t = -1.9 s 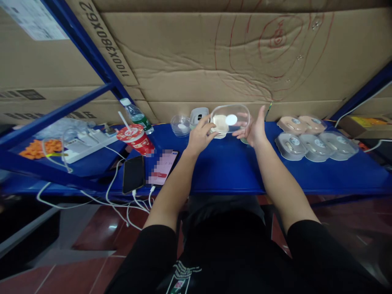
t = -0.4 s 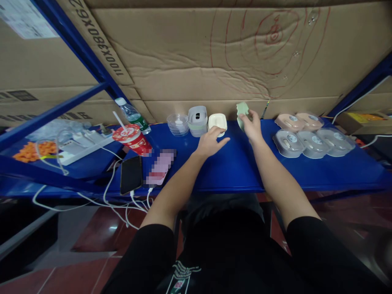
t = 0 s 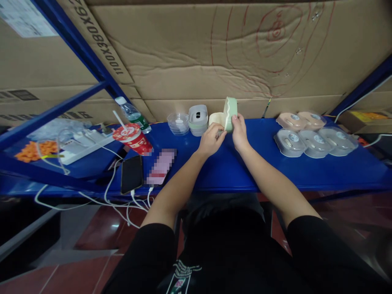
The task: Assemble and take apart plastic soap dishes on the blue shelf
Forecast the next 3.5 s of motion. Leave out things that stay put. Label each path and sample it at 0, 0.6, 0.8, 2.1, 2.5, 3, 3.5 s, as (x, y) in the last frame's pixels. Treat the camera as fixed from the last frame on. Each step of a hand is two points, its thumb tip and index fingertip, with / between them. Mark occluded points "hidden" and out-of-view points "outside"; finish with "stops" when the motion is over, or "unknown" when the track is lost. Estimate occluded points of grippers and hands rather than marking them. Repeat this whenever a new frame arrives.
green soap dish body: (231, 114) (243, 111) (240, 112) (197, 111) stops
cream soap dish tray: (225, 115) (217, 113) (218, 116) stops
clear soap dish lid: (290, 141) (290, 141) (290, 141) hidden (251, 129) (255, 111) (204, 94)
gray soap dish body: (290, 145) (290, 145) (290, 145) hidden (251, 136) (247, 138) (247, 138)
left hand: (225, 132)/(224, 132) (217, 130)/(219, 127) (217, 131)/(219, 125) (202, 121)/(198, 111) (212, 124)/(208, 116) (226, 135)/(222, 123) (204, 120)/(205, 117)
right hand: (233, 114)/(228, 111) (239, 109)/(237, 108) (236, 110)/(236, 107) unknown

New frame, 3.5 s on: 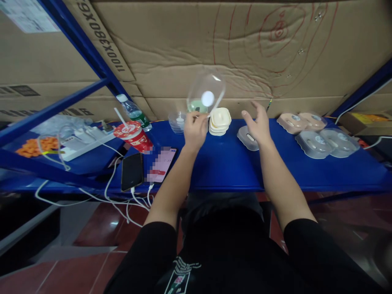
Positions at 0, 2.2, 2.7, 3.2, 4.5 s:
clear soap dish lid: (206, 93) (178, 120) stops
gray soap dish body: (248, 138) hidden (237, 124) (246, 116) (198, 107)
clear soap dish lid: (293, 122) (293, 122) (293, 122) (293, 122) (261, 123)
pink soap dish body: (292, 125) (292, 125) (292, 125) (292, 125) (260, 127)
left hand: (205, 119)/(207, 116) (226, 131)/(226, 128) (221, 130)/(221, 123) (235, 137)/(234, 130) (205, 113)/(200, 106)

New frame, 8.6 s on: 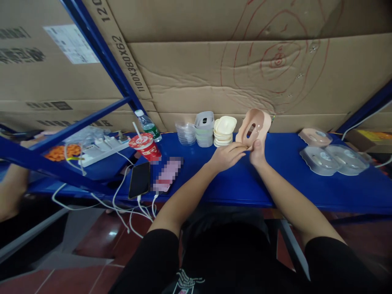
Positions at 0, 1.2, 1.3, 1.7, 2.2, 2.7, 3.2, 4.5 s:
pink soap dish body: (253, 130) (187, 124) (187, 124) (186, 124) (184, 124) (184, 124) (186, 123) (204, 116)
clear soap dish lid: (320, 158) (322, 161) (318, 159) (271, 145) (246, 150) (242, 150) (242, 147) (248, 137)
gray soap dish body: (319, 163) (321, 165) (317, 163) (270, 149) (248, 155) stops
left hand: (242, 153)/(246, 150) (191, 127)/(185, 122) (192, 127)/(185, 121) (190, 125)/(181, 119) (217, 137)/(214, 130) (233, 150)/(232, 140) (187, 127)/(181, 120) (238, 153)/(241, 151)

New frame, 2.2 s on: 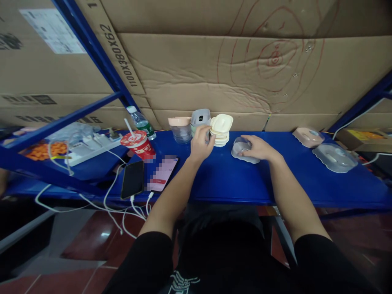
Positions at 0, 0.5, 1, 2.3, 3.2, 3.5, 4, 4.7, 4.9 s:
pink soap dish body: (179, 122) (179, 122) (182, 121) (199, 115) stops
clear soap dish lid: (243, 148) (239, 149) (238, 145) (243, 134) (182, 129) stops
gray soap dish body: (244, 154) (243, 156) (243, 154) (244, 156) (244, 153) (241, 155) (236, 153) (234, 142) (229, 142)
left hand: (214, 135)/(211, 127) (230, 148)/(229, 138) (183, 124)/(176, 117) (235, 151)/(237, 149) (183, 127)/(176, 119) (199, 129)/(199, 127) (232, 162)/(228, 137) (236, 165)/(233, 141) (237, 163)/(233, 144)
right hand: (239, 154)/(240, 136) (233, 158)/(227, 142) (230, 155)/(228, 137) (252, 128)/(241, 118) (242, 151)/(245, 142) (244, 150)/(244, 148) (238, 146)/(236, 148) (237, 136)/(236, 138) (236, 138)/(231, 135)

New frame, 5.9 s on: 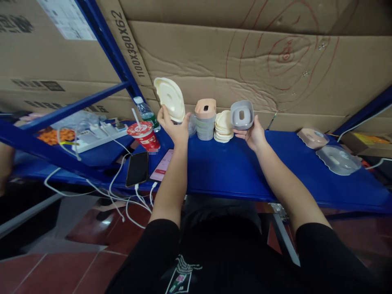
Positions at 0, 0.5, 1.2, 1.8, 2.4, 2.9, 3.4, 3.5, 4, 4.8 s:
gray soap dish body: (242, 115) (233, 115) (238, 108) (244, 102) (200, 103) (205, 104) stops
cream soap dish tray: (170, 99) (186, 105) (225, 122) (226, 119) (224, 124) (226, 118) stops
clear soap dish lid: (314, 136) (314, 136) (314, 136) (314, 136) (314, 136) (314, 136) (291, 138) (288, 139) (246, 145) (205, 115)
pink soap dish body: (312, 140) (312, 140) (312, 140) (312, 140) (312, 140) (312, 140) (289, 141) (286, 141) (246, 148) (236, 156)
gray soap dish with clear lid: (339, 160) (339, 160) (339, 160) (339, 160) (339, 160) (339, 160) (329, 164) (328, 164) (293, 157) (288, 158)
left hand: (189, 113)/(165, 102) (195, 119)/(175, 106) (233, 130)/(222, 120) (232, 137)/(231, 129) (233, 142)/(232, 134) (235, 144)/(235, 135) (235, 145)/(235, 135) (235, 145)/(235, 135) (235, 146)/(234, 135) (201, 117)/(198, 115)
right hand: (254, 110)/(238, 118) (233, 112)/(238, 120) unknown

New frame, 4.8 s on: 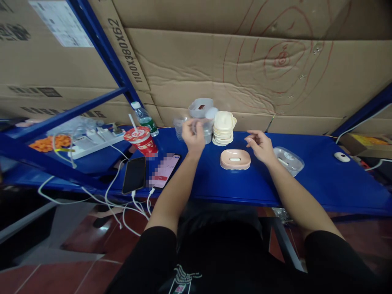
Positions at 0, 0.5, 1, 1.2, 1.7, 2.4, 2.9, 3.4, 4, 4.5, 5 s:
clear soap dish lid: (202, 120) (182, 124) stops
pink soap dish body: (235, 159) (235, 159) (233, 157) (235, 148) (246, 137) (244, 135) (207, 84) (203, 103) (200, 102) stops
cream soap dish tray: hidden hidden hidden hidden (235, 155) (236, 164) (236, 164) (234, 163) (235, 152) (244, 126) (227, 121)
left hand: (199, 121)/(196, 119) (173, 110)/(171, 113) (213, 130)/(210, 127) (235, 156)/(231, 136) (233, 160)/(230, 139) (241, 156)/(239, 150) (206, 113)/(207, 111) (203, 109)/(199, 103) (233, 156)/(231, 147) (234, 140)/(234, 137) (227, 128)/(225, 123)
right hand: (246, 139)/(246, 133) (238, 148)/(236, 142) (233, 169)/(228, 147) (236, 160)/(234, 139) (249, 144)/(245, 129) (256, 135)/(239, 126) (235, 154)/(232, 143) (233, 163)/(230, 149) (235, 163)/(232, 143) (261, 131)/(264, 114) (269, 157)/(270, 139)

